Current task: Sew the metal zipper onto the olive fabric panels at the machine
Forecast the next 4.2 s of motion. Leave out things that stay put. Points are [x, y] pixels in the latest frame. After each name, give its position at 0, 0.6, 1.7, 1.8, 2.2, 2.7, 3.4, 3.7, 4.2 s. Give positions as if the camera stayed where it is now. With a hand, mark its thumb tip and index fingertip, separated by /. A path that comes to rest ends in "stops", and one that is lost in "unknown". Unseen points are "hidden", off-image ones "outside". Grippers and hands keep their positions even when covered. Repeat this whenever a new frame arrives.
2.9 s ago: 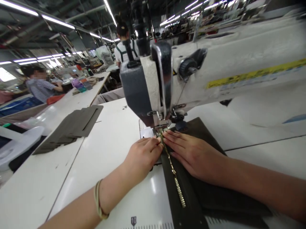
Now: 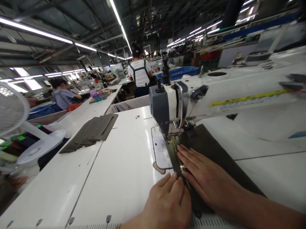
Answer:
olive fabric panel with metal zipper: [210, 164] [201, 152] [191, 152] [191, 151] [194, 144] [196, 139] [192, 140] [189, 139] [188, 138]
left hand: [189, 193]/[190, 189] [183, 170]/[181, 172] [174, 159]/[173, 162] [174, 159]/[173, 162] [173, 165]/[177, 160] [173, 153]/[176, 153] [170, 153]/[172, 154] [171, 148]/[171, 148] [170, 147]/[169, 148]
right hand: [189, 170]/[177, 155] [184, 155]/[175, 145] [179, 136]/[179, 141] unknown

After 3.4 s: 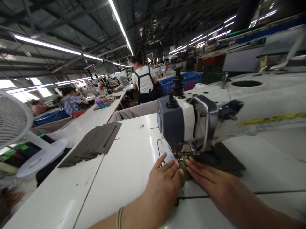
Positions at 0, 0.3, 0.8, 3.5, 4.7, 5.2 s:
olive fabric panel with metal zipper: [210, 160] [206, 158] [204, 157] [233, 198] [231, 194] [228, 186]
left hand: [183, 176]/[185, 176] [183, 168]/[183, 168] [182, 167]/[181, 168] [182, 176]/[182, 167] [182, 170]/[183, 168] [179, 164]/[182, 167]
right hand: [209, 177]/[186, 170] [204, 171]/[184, 165] [202, 166]/[184, 163] [218, 151]/[218, 150] [199, 168]/[187, 167] [197, 163]/[184, 164]

